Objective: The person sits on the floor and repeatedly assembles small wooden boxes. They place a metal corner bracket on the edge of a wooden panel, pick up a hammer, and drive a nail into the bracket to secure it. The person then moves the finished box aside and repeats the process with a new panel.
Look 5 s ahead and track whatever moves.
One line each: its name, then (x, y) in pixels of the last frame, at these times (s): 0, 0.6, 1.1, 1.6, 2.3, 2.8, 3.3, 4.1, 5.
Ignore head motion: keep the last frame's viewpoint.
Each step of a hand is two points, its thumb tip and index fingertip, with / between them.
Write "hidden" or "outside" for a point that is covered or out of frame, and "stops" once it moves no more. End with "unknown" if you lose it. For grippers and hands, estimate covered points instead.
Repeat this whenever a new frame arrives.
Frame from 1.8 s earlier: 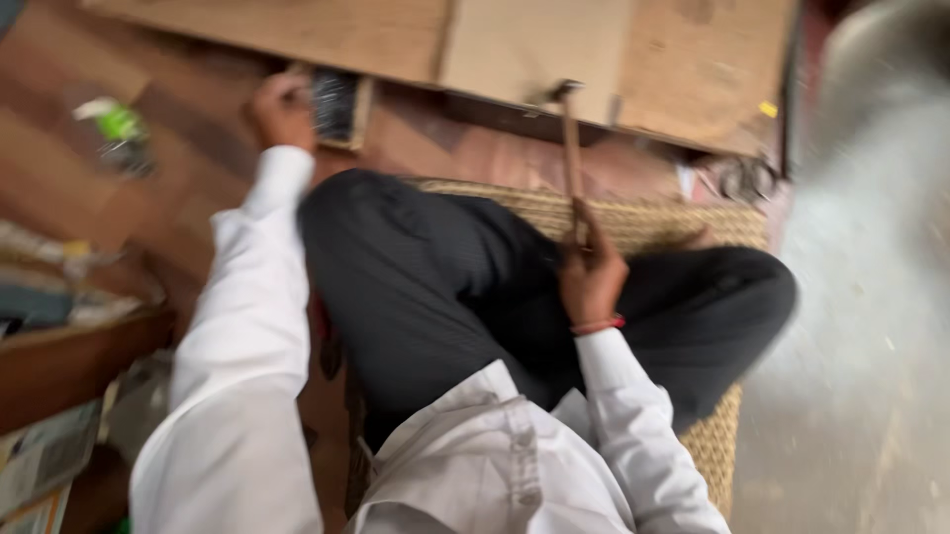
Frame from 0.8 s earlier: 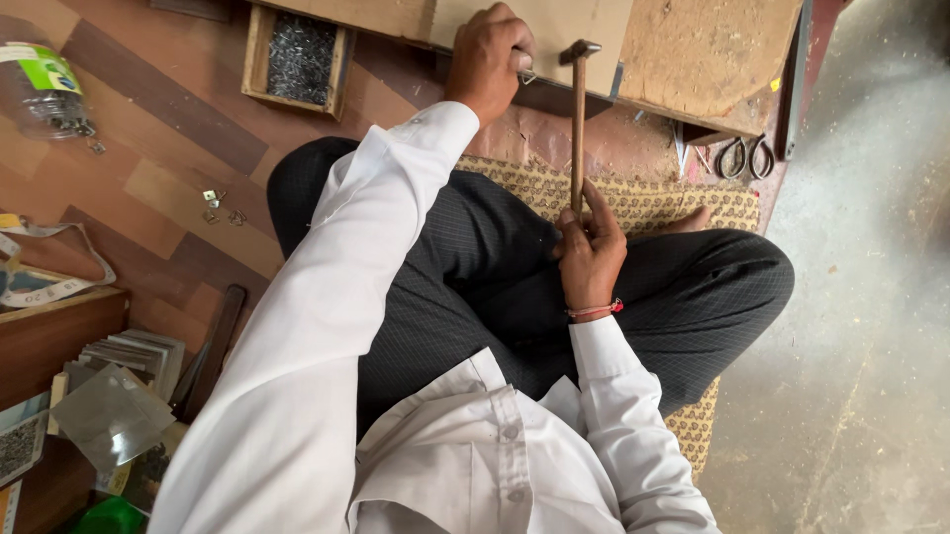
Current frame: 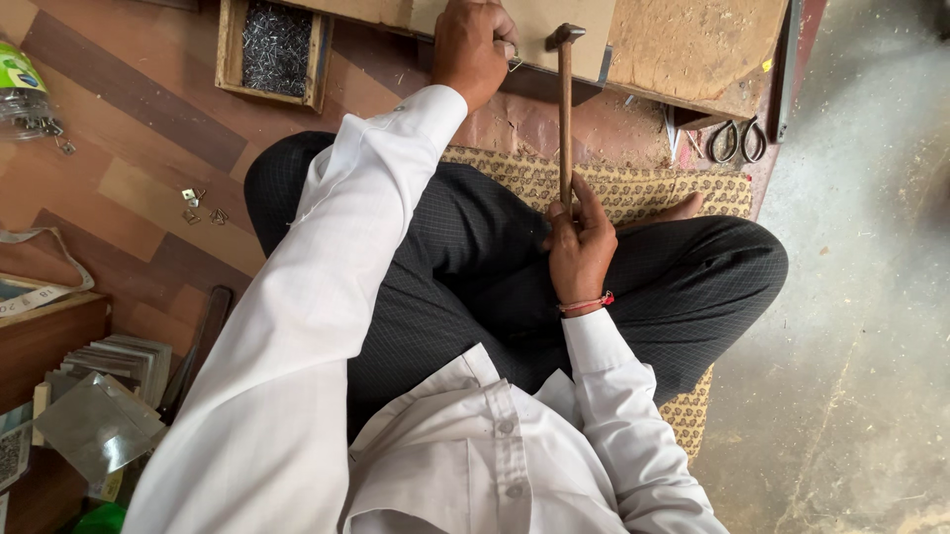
wooden-handled hammer: (566, 119) (555, 102) (564, 114) (523, 118) (532, 116) (549, 100) (521, 114) (556, 96) (514, 119)
left hand: (509, 43)/(506, 46) (502, 41)/(500, 45) (494, 46)/(496, 44) (472, 38)/(477, 35) (464, 40)/(468, 40) (461, 41)/(466, 43) (461, 43)/(467, 39) (453, 39)/(459, 39) (460, 35)/(459, 49)
right hand: (554, 204)/(574, 174) (556, 210)/(572, 169) (560, 212)/(576, 174) (537, 207)/(545, 166) (540, 203)/(548, 166) (548, 201)/(564, 167) (533, 204)/(540, 166) (547, 206)/(567, 171) (532, 201)/(536, 158)

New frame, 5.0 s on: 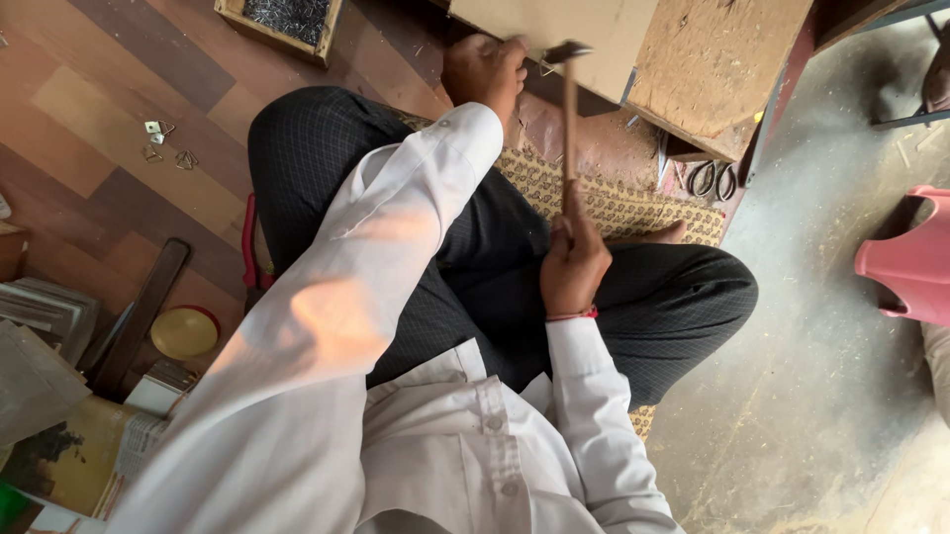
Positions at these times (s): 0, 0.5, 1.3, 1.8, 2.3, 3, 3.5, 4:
wooden-handled hammer: (570, 133) (607, 118) (564, 132) (627, 150) (630, 148) (578, 112) (560, 109) (625, 117)
tan wooden panel: (564, 24) (564, 24) (552, 21) (540, 9) outside outside (558, 0) outside
small metal hanger bracket: (545, 65) (545, 65) hidden hidden hidden hidden (532, 43) (532, 40)
left hand: (522, 36)/(516, 50) (520, 39)/(512, 60) (513, 43)/(504, 56) (539, 51)/(527, 63) (543, 2)/outside (502, 7)/outside (512, 5)/outside (514, 0)/outside
right hand: (569, 215)/(586, 176) (574, 219)/(598, 188) (559, 211)/(575, 179) (602, 195)/(620, 169) (604, 191)/(621, 168) (566, 202)/(590, 171) (560, 199)/(573, 158) (595, 195)/(617, 166)

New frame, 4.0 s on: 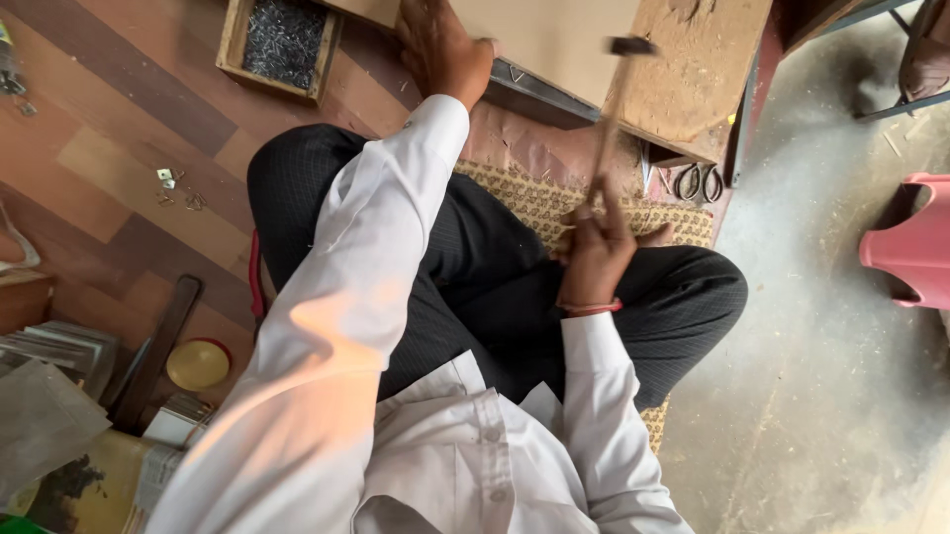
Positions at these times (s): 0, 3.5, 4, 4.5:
wooden-handled hammer: (607, 136) (654, 71) (672, 62) (655, 66)
tan wooden panel: (542, 27) hidden hidden outside
right hand: (586, 212)/(605, 183) (636, 93)/(651, 88) (641, 81)/(653, 74) (648, 86)/(653, 74)

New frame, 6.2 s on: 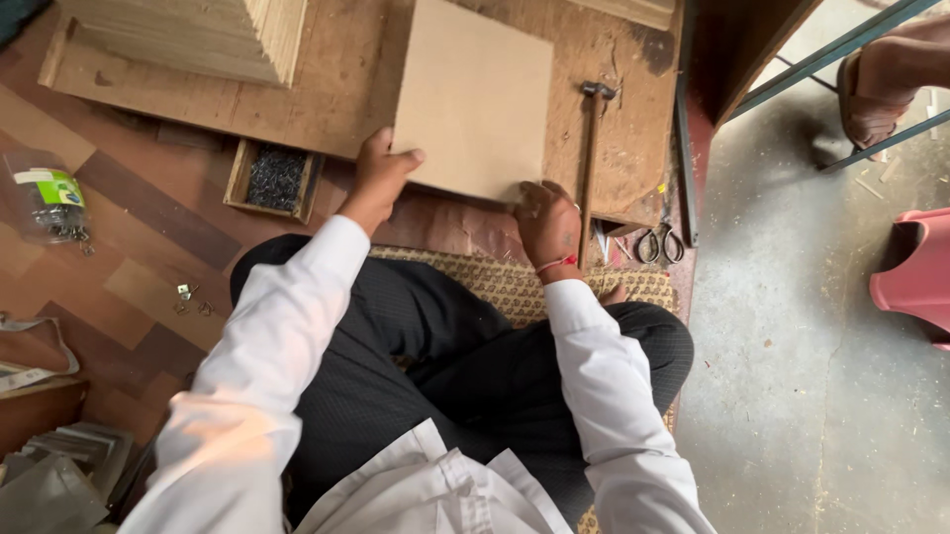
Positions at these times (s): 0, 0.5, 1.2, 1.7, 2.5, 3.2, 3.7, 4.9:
tan wooden panel: (475, 98) (468, 128) (461, 98) (436, 102) (457, 146) stops
small metal hanger bracket: (184, 291) (184, 291) (184, 291) (184, 291) (324, 261) (456, 232) (461, 210) (464, 179)
left hand: (420, 151)/(399, 121) (400, 175)/(404, 140) (397, 154)/(404, 150) (397, 164)/(384, 140) (171, 280)/(171, 274) (448, 226)/(447, 222) (423, 182)/(422, 173) (283, 177)/(280, 178)
right hand: (509, 207)/(522, 179) (517, 207)/(523, 185) (518, 192)/(526, 174) (519, 189)/(526, 169) (528, 206)/(541, 186) (460, 242)/(460, 235) (458, 214)/(453, 221) (465, 182)/(456, 191)

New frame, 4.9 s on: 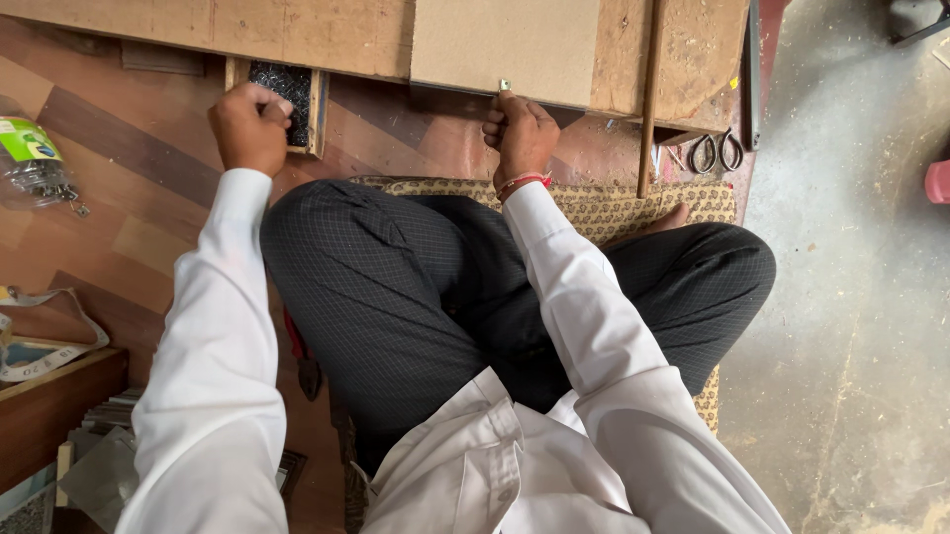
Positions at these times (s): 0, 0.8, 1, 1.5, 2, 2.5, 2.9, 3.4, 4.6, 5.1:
wooden-handled hammer: (652, 77) (652, 77) (652, 77) (652, 77) (652, 77) (652, 77) (652, 77) (652, 77) (641, 99) (552, 152)
left hand: (286, 99)/(283, 101) (499, 61)/(499, 64) (498, 73)/(501, 74) (493, 75)/(498, 76) (497, 79)/(500, 81) (501, 76)/(502, 80) (499, 77)/(499, 85) (494, 82)/(499, 81) (489, 83)/(498, 83) (488, 78)/(497, 78)
right hand: (507, 91)/(496, 102) (506, 93)/(495, 100) (506, 93)/(495, 104) (505, 92)/(491, 101) (513, 93)/(500, 105) (511, 89)/(500, 106) (512, 89)/(502, 104) (518, 84)/(511, 100) (619, 159)/(626, 141) (582, 250)/(577, 204)

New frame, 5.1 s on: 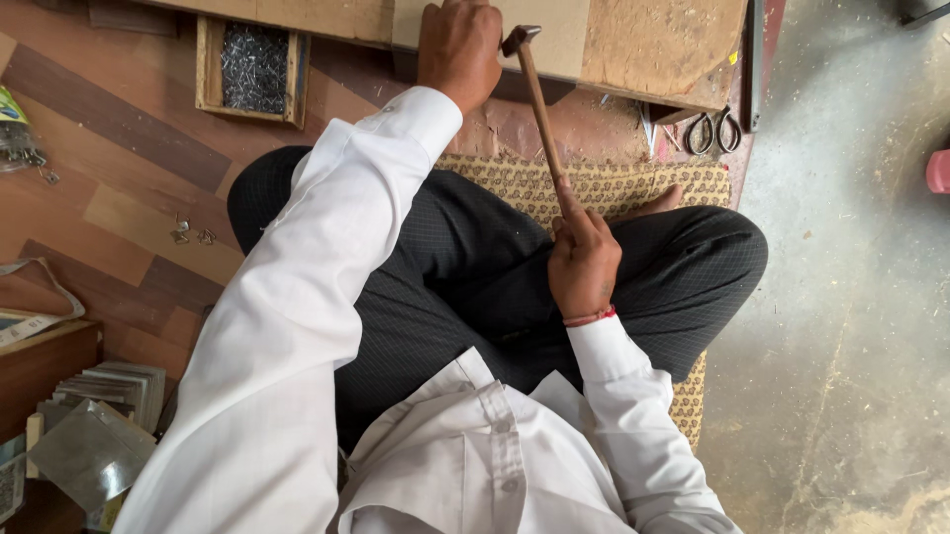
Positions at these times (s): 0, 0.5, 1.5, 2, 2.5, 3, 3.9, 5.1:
wooden-handled hammer: (543, 119) (564, 102) (570, 94) (569, 104) (571, 109) (540, 106) (550, 92) (536, 113)
right hand: (573, 227)/(569, 178) (583, 223)/(581, 176) (511, 42)/(507, 45) (514, 43)/(509, 44) (558, 67)/(570, 52) (554, 188)/(563, 140) (560, 180)/(571, 139) (558, 186)/(565, 144)

